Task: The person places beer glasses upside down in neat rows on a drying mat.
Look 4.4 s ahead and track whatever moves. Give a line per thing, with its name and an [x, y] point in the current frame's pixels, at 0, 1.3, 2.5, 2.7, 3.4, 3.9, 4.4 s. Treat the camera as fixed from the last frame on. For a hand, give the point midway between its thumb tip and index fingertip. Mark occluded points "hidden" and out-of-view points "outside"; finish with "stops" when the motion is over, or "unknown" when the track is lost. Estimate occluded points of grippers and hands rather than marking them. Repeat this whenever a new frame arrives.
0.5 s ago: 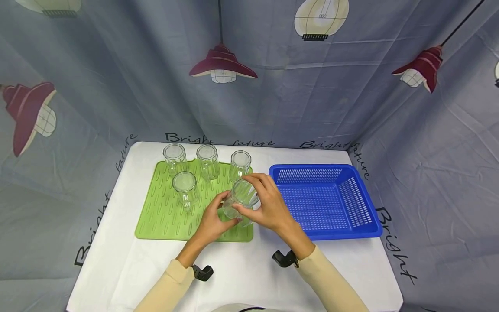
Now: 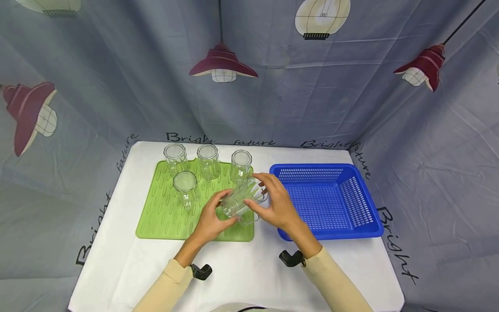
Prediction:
clear glass beer mug: [243, 198] [244, 197] [223, 202] [224, 198] [224, 191] stops
left hand: [242, 205] [236, 203] [233, 195] [233, 191] [232, 184] stops
right hand: [255, 188] [267, 189] [269, 192] [270, 192] [273, 198] stops

